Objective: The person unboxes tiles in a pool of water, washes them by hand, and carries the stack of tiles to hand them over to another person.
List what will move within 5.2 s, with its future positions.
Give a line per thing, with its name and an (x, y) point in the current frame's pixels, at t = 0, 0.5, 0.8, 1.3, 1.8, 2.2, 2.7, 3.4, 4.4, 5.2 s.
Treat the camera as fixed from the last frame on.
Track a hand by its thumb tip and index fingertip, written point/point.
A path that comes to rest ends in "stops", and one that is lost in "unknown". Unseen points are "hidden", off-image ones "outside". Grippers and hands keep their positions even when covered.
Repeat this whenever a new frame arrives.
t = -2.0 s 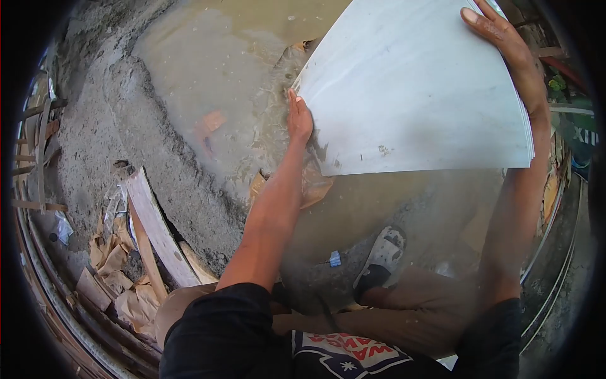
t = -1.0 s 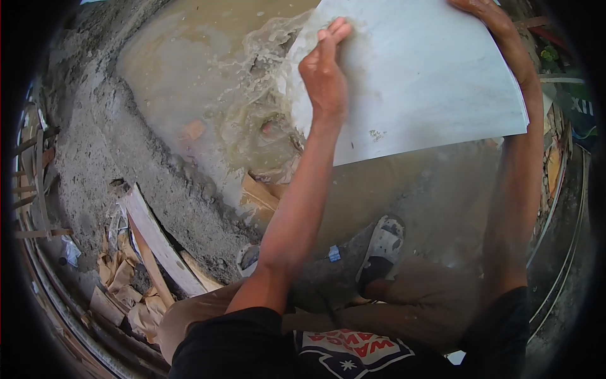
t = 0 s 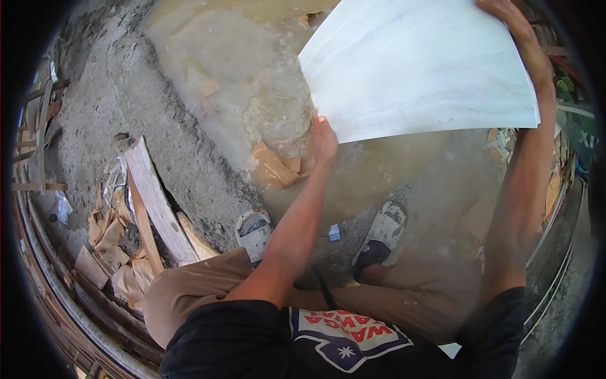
stack of white ceramic tiles: (417, 68) (444, 68) (433, 61) (429, 61) (421, 76) (428, 105) (441, 133) (448, 150) (421, 99) (432, 74)
wet brown cardboard scrap: (307, 20) (307, 20) (307, 20) (307, 20) (307, 20) (307, 20) (310, 52) (312, 51) (308, 73) hidden
left hand: (323, 118)/(313, 113) (422, 43)/(404, 20) (426, 21)/outside (297, 86)/(293, 85) (307, 79)/(307, 82) (303, 75)/(309, 80) (314, 64)/(313, 70) (314, 51)/(311, 56) (323, 148)/(315, 130) (371, 42)/(359, 42)
right hand: (485, 7)/outside outside outside outside (472, 21)/outside (511, 93)/(525, 69) (518, 169)/(539, 143) (509, 199)/(541, 169) (512, 92)/(514, 81) (501, 36)/(494, 33)

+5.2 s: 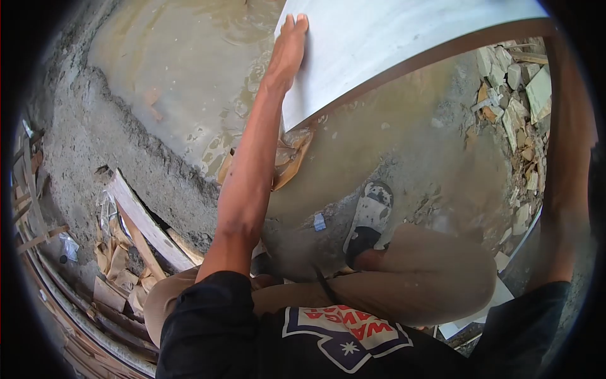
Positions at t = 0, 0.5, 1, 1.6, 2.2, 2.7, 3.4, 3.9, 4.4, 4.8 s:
stack of white ceramic tiles: (388, 43) (276, 91) (187, 66) (181, 48) (368, 19) (435, 34) (421, 26) (359, 58) (382, 44) (404, 32)

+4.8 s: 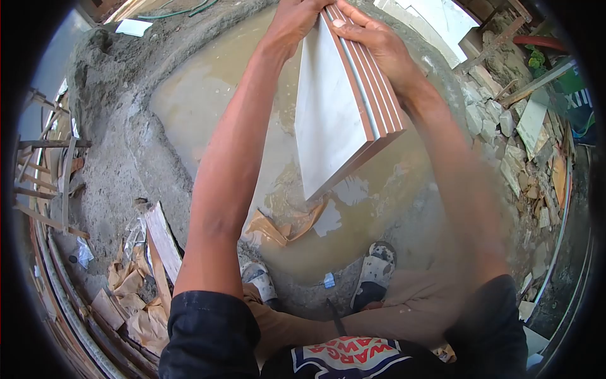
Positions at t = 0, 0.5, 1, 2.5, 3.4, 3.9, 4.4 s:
stack of white ceramic tiles: (346, 104) (343, 96) (327, 92) (292, 105) (299, 122) (311, 119) (323, 117)
left hand: outside/(336, 3) outside outside outside/(273, 1) (233, 10)/(242, 12) unknown
right hand: (340, 20)/(332, 3) (337, 22)/(337, 6) (316, 25)/(319, 7) (282, 20)/(283, 3) (342, 27)/(330, 11) unknown

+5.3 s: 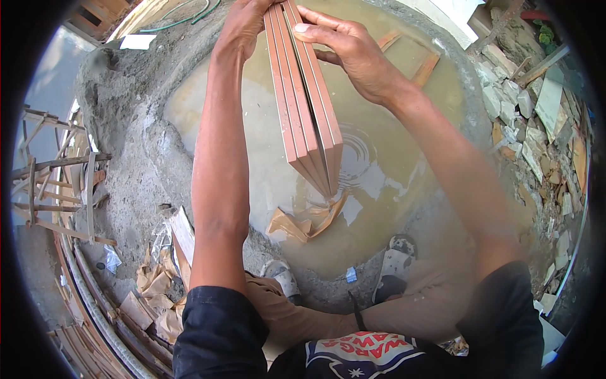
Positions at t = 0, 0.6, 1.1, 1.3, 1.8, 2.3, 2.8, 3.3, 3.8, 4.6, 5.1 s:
stack of white ceramic tiles: (305, 104) (309, 99) (323, 124) (318, 120) (298, 100) (349, 84) (326, 112) (307, 109) (331, 114) (305, 126) (309, 126)
left hand: outside outside (261, 0)/(270, 7) outside/(275, 5) outside/(293, 2) outside (273, 98)/(288, 91) (251, 94)/(274, 79) (298, 158)/(310, 155) (298, 130)/(301, 120) (309, 138)/(305, 131)
right hand: (305, 31)/(302, 15) (309, 26)/(303, 11) (393, 24)/(369, 11) (375, 23)/(364, 8) (390, 138)/(376, 142) (383, 66)/(365, 64) (295, 37)/(297, 28) (266, 37)/(277, 23) (230, 52)/(242, 50) (244, 58)/(267, 37) (272, 61)/(284, 41)

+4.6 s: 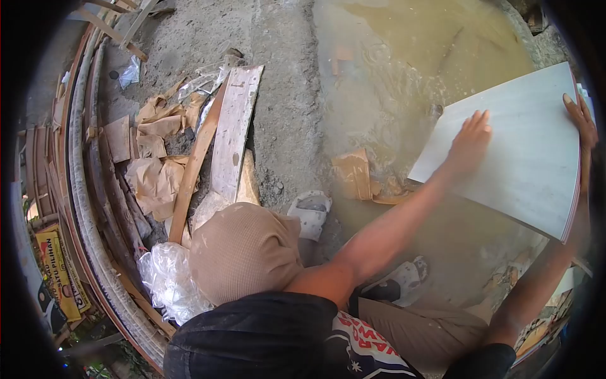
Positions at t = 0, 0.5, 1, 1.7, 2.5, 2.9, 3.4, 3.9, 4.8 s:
stack of white ceramic tiles: (507, 152) (512, 158) (572, 150) (513, 228) (458, 253) (449, 316) outside hidden hidden
left hand: (482, 133)/(481, 124) (491, 154)/(478, 136) (555, 205)/(542, 226) (425, 296)/(428, 312) (397, 276)/(387, 297) (381, 327)/(338, 345) outside unknown
right hand: (566, 101)/(565, 95) (566, 124)/(564, 109) unknown

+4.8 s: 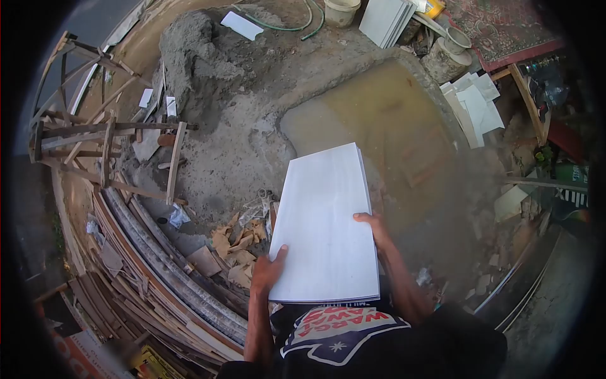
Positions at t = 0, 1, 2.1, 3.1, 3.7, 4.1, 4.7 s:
stack of white ceramic tiles: (324, 227) (247, 61) outside outside outside outside outside
left hand: (286, 247)/(279, 258) (209, 76)/(205, 100) outside outside outside outside outside
right hand: (357, 216)/(354, 215) (271, 43)/(275, 52) outside outside outside outside outside

